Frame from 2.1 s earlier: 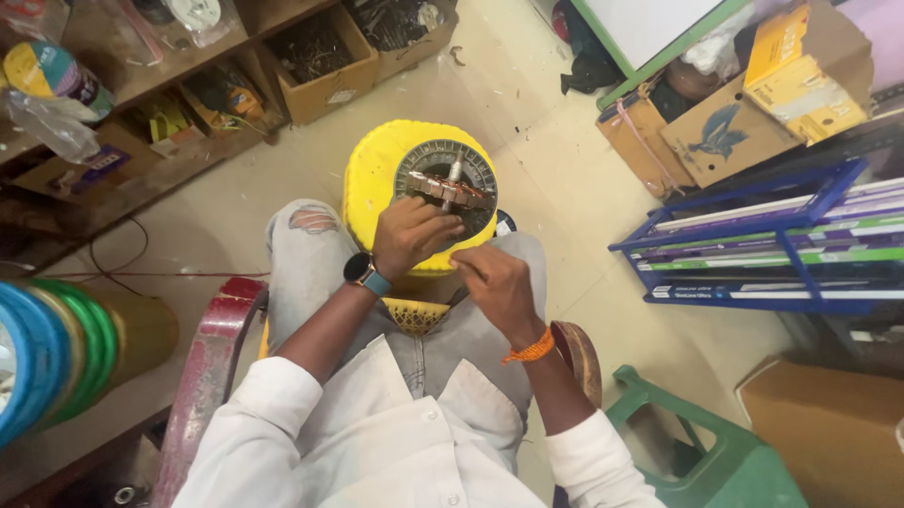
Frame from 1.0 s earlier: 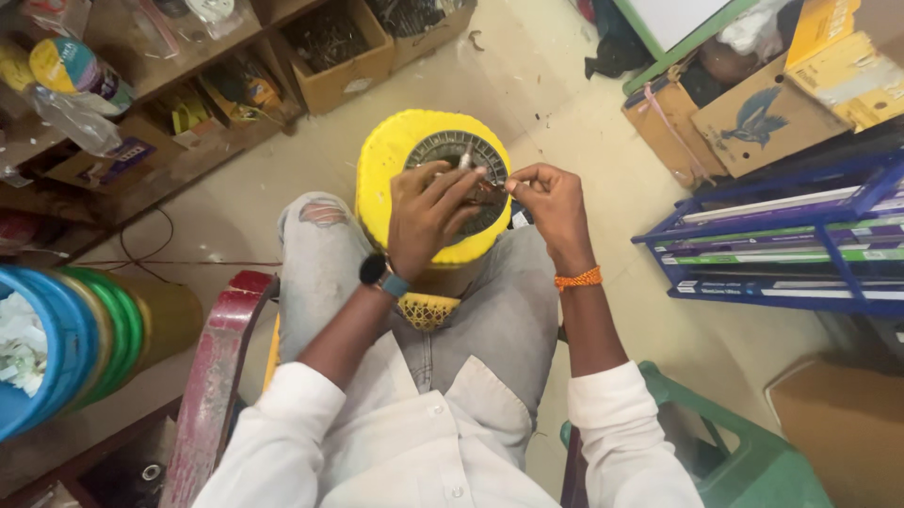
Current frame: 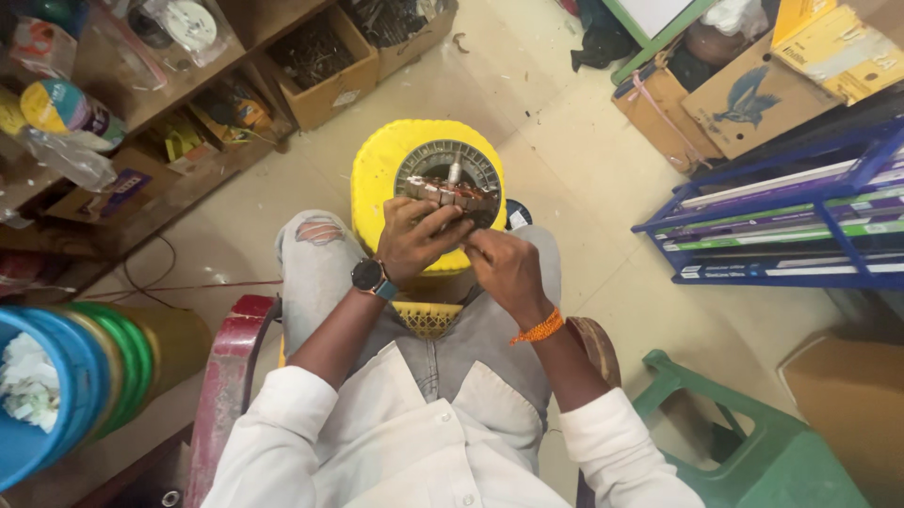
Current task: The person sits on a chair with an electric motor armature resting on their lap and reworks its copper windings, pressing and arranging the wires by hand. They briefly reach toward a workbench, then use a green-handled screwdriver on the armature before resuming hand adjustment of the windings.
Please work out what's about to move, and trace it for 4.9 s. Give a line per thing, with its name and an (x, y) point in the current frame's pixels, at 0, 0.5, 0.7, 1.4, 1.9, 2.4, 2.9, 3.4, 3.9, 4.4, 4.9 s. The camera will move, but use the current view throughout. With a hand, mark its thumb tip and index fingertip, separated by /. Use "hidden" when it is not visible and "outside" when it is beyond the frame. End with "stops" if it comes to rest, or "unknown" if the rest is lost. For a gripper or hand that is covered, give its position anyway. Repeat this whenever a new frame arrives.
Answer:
left hand: (454, 237)/(472, 223) (453, 219)/(444, 223) (450, 216)/(444, 224) (472, 209)/(476, 186) (453, 228)/(471, 214) (452, 216)/(442, 224) (451, 205)/(444, 213) (475, 212)/(474, 187) (461, 217)/(474, 199) (451, 221)/(443, 225) (451, 213)/(442, 221)
right hand: (465, 244)/(470, 239) (470, 187)/(476, 183) (464, 180)/(469, 177) (489, 206)/(490, 202) (458, 241)/(460, 236) (473, 189)/(479, 186) (469, 170)/(471, 167) (490, 206)/(494, 203) (477, 221)/(482, 215) (484, 240)/(486, 234) (468, 171)/(469, 169)

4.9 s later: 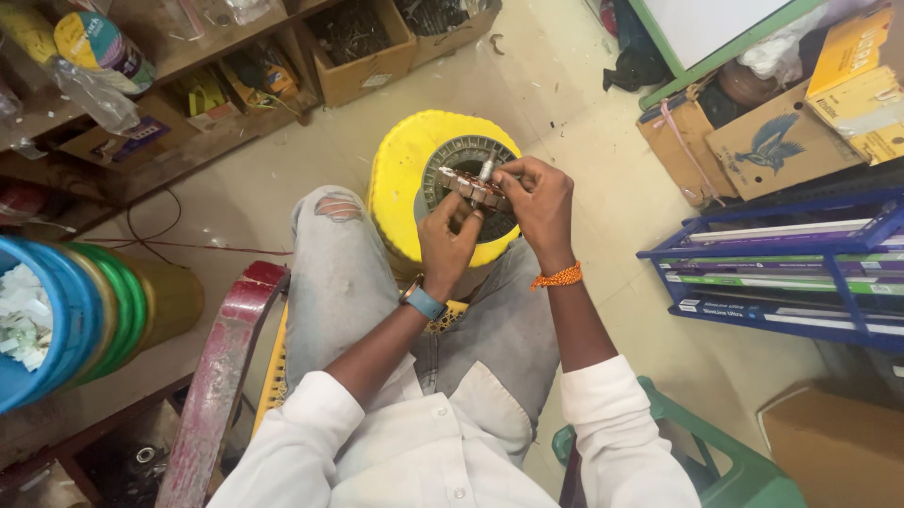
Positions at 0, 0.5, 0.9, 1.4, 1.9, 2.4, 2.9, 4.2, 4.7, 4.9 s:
left hand: (476, 211)/(466, 218) (495, 212)/(501, 188) (492, 214)/(500, 183) (480, 231)/(492, 222) (475, 202)/(473, 211) (484, 205)/(482, 201) (469, 214)/(467, 208) (485, 206)/(502, 186) (491, 241)/(502, 230) (500, 226)/(491, 221)
right hand: (501, 172)/(502, 170) (524, 207)/(526, 208) (504, 221)/(510, 218) (477, 247)/(483, 241) (504, 177)/(509, 177) (500, 175)/(504, 173) (494, 174)/(499, 169) (503, 221)/(508, 218) (483, 257)/(493, 249) (512, 241)/(514, 235)

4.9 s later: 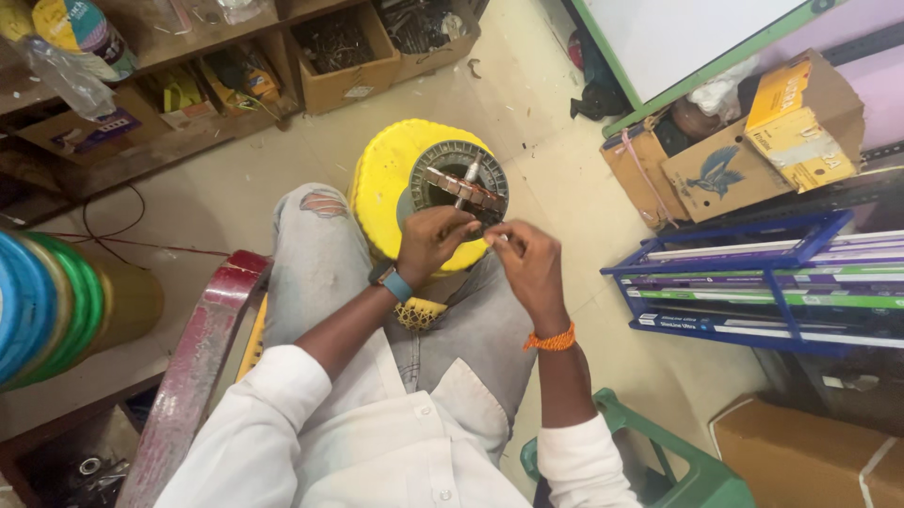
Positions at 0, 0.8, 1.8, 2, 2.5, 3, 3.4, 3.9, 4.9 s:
copper-wound motor armature with steel shaft: (465, 190) (461, 188) (459, 181) (451, 186) (450, 185) (428, 204) (424, 208) (414, 222) (414, 234)
round dark metal motor housing: (459, 190) (459, 190) (453, 182) (442, 190) (444, 188) (424, 205) (419, 213) (408, 233) (408, 233)
left hand: (478, 225)/(470, 220) (459, 208)/(453, 203) (413, 136)/(409, 118) (393, 179)/(384, 162) (464, 177)/(492, 147) (420, 194)/(407, 157) (417, 216)/(409, 151) (408, 231)/(392, 180) (405, 202)/(407, 211)
right hand: (490, 238)/(492, 232) (490, 179)/(492, 177) (498, 161)/(501, 166) (487, 152)/(490, 157) (478, 146)/(482, 155) (428, 159)/(437, 162) (428, 159)/(438, 163) (403, 179)/(414, 180) (426, 190)/(426, 190)

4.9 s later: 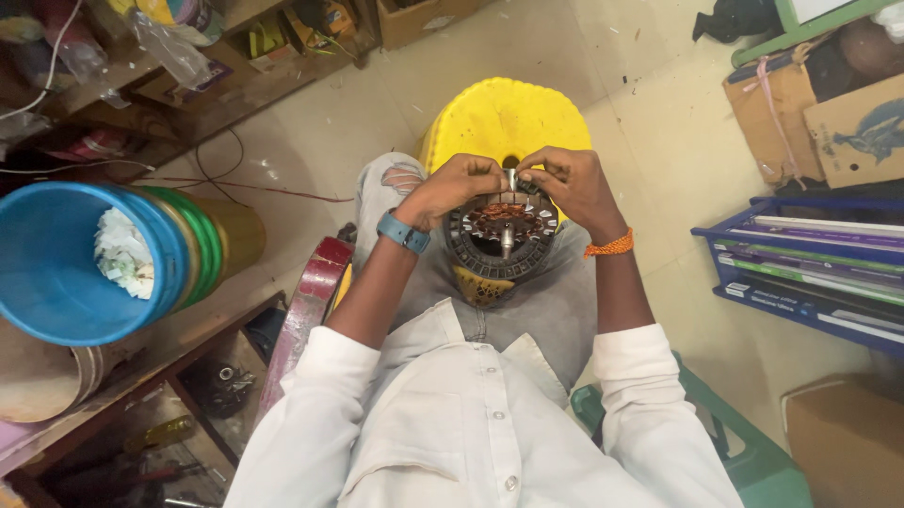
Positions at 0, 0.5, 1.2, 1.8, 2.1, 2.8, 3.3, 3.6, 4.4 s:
copper-wound motor armature with steel shaft: (508, 217) (509, 206) (511, 211) (510, 213) (520, 215) (517, 208) (519, 201) stops
left hand: (503, 182)/(503, 192) (510, 208)/(522, 179) (516, 214)/(529, 189) (519, 217)/(507, 219) (509, 211)/(501, 211) (510, 208)/(499, 203) (523, 207)/(516, 157) (517, 208)/(520, 175) (517, 209)/(525, 177)
right hand: (526, 173)/(525, 171) (536, 185)/(529, 180) (540, 208)/(537, 202) (539, 250)/(541, 241) (515, 175)/(520, 169) (511, 162)/(508, 165) (526, 167)/(524, 168) (541, 182)/(542, 181) (532, 215)/(535, 215)

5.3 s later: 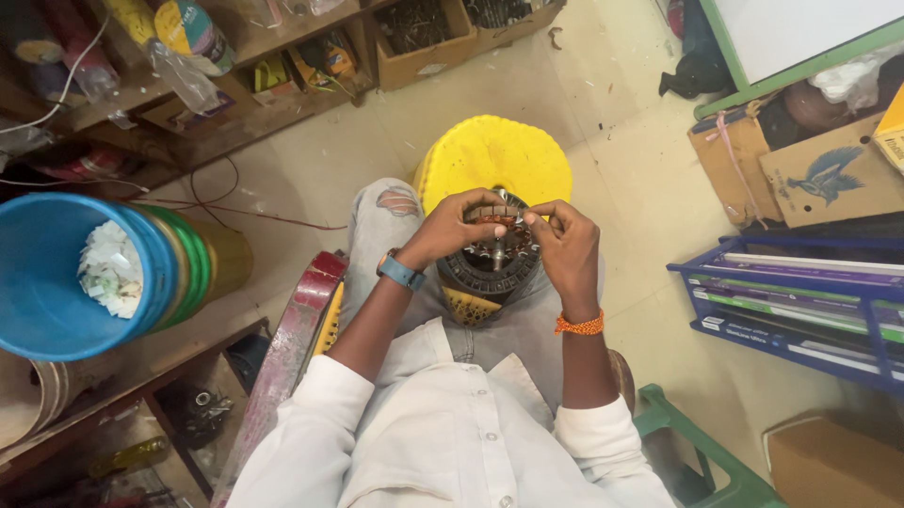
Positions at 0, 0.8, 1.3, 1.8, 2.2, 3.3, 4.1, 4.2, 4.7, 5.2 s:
left hand: (503, 231)/(505, 209) (515, 257)/(524, 243) (494, 230)/(484, 238) (516, 237)/(508, 192) (508, 230)/(512, 206) (496, 229)/(486, 235) (511, 229)/(513, 203) (512, 226)/(512, 200) (509, 247)/(504, 242) (507, 225)/(495, 229)
right hand: (529, 215)/(530, 218) (521, 268)/(527, 262) (512, 193)/(518, 193) (519, 189)/(520, 188) (536, 210)/(536, 210) (500, 187)/(505, 185) (542, 223)/(544, 223) (525, 238)/(526, 232) (521, 266)/(523, 257) (498, 191)/(501, 191)

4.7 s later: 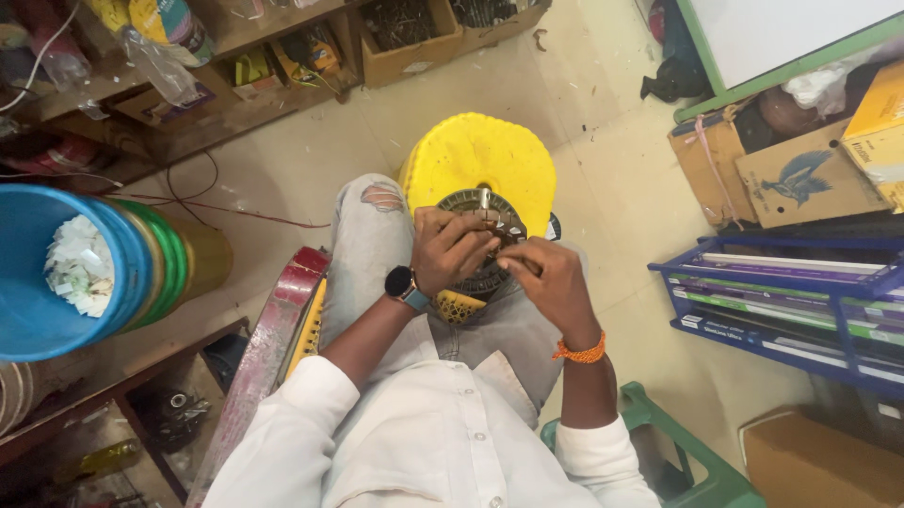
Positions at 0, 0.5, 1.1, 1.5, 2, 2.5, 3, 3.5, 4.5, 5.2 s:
left hand: (493, 243)/(487, 237) (490, 221)/(479, 224) (495, 222)/(494, 192) (497, 221)/(496, 192) (494, 226)/(495, 198) (489, 233)/(487, 196) (486, 234)/(476, 235) (484, 217)/(474, 222) (494, 223)/(497, 195) (482, 228)/(471, 240)
right hand: (504, 262)/(506, 252) (482, 187)/(484, 187) (528, 202)/(527, 202) (514, 204)/(518, 205) (517, 206)/(519, 209) (496, 247)/(501, 243) (508, 248)/(514, 238) (481, 188)/(484, 188) (502, 224)/(507, 219) (515, 222)/(522, 216)

